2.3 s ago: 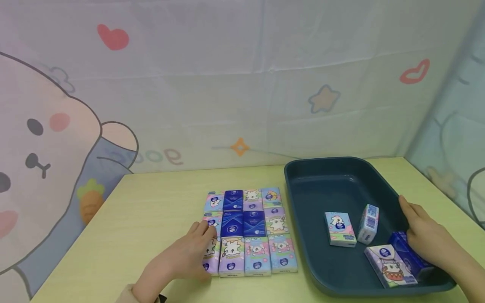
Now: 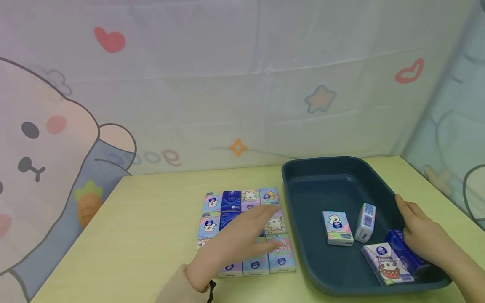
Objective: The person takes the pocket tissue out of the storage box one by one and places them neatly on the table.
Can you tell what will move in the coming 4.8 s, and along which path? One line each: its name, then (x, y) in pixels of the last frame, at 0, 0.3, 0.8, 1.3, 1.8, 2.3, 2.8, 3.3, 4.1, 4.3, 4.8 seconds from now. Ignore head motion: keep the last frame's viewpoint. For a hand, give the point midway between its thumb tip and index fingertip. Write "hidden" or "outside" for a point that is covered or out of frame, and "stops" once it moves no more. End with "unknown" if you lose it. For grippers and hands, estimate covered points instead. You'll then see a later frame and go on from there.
pastel blue tissue pack: (338, 228) (338, 228) (338, 228) (338, 228) (340, 231) (340, 229) (327, 236) (292, 255) (292, 280) (293, 284) (293, 290)
left hand: (277, 219) (305, 221) (323, 227) (327, 224) (330, 227) (328, 225) (314, 229) (283, 249) (286, 274) (288, 277) (289, 280)

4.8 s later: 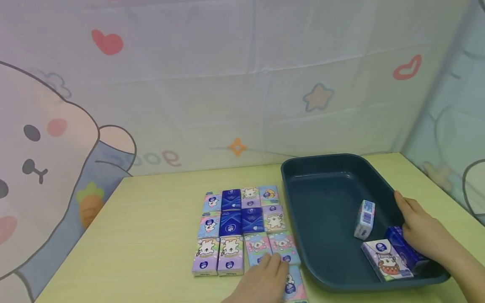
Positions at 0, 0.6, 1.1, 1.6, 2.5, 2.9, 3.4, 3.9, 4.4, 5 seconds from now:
pastel blue and pink tissue pack: (365, 219) (365, 219) (365, 219) (365, 219) (365, 219) (365, 219) (365, 219) (366, 223) (366, 223) (352, 222)
left hand: (289, 278) (297, 278) (302, 275) unknown

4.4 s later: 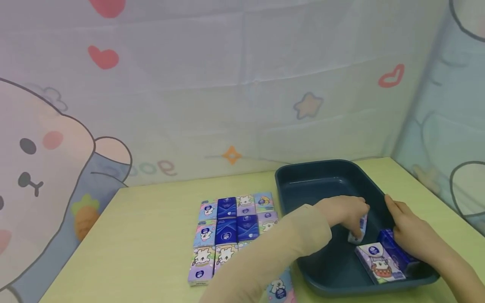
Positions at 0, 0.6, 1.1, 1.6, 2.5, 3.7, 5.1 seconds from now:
pastel blue and pink tissue pack: (358, 226) (345, 225) (336, 218) (325, 224) (286, 258) (253, 293) (255, 294)
left hand: (356, 222) (345, 218) (331, 212) (318, 217) (280, 252) (252, 284) (254, 270)

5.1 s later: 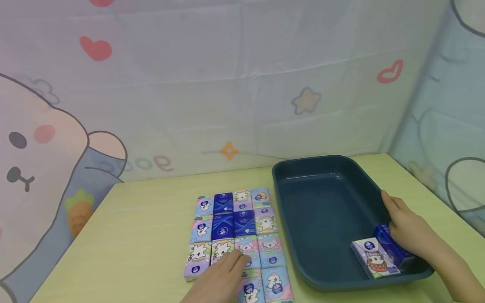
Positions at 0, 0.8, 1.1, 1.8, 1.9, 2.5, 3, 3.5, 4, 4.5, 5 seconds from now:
lilac cartoon tissue pack: (375, 258) (375, 258) (375, 258) (375, 258) (375, 258) (380, 260) (379, 261) (362, 261) (350, 249) (318, 250) (291, 266)
left hand: (250, 266) (299, 251) (322, 250) (352, 255) (354, 257) (364, 259) (362, 261) (349, 261) (338, 247) (310, 244) (288, 259)

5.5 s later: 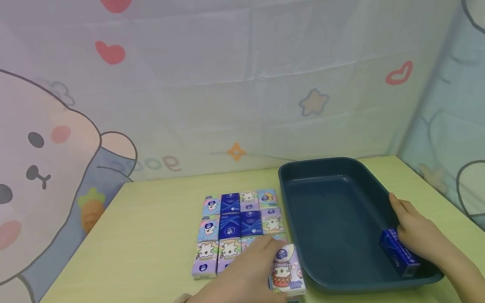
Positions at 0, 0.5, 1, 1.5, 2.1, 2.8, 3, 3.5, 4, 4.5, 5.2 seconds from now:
lilac cartoon tissue pack: (286, 270) (256, 280) (236, 283) (227, 286) stops
left hand: (287, 263) (263, 275) (245, 278) (236, 280) (237, 281) (237, 282) (236, 283) (239, 284) (250, 269) (287, 254) (343, 241)

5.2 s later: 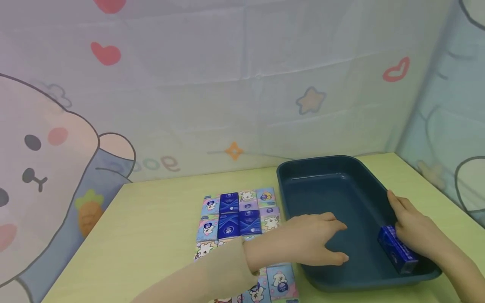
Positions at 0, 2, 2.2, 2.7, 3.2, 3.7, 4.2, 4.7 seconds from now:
dark blue tissue pack: (397, 249) hidden (388, 257) (373, 250) (377, 246) (349, 252) (320, 251) (308, 248)

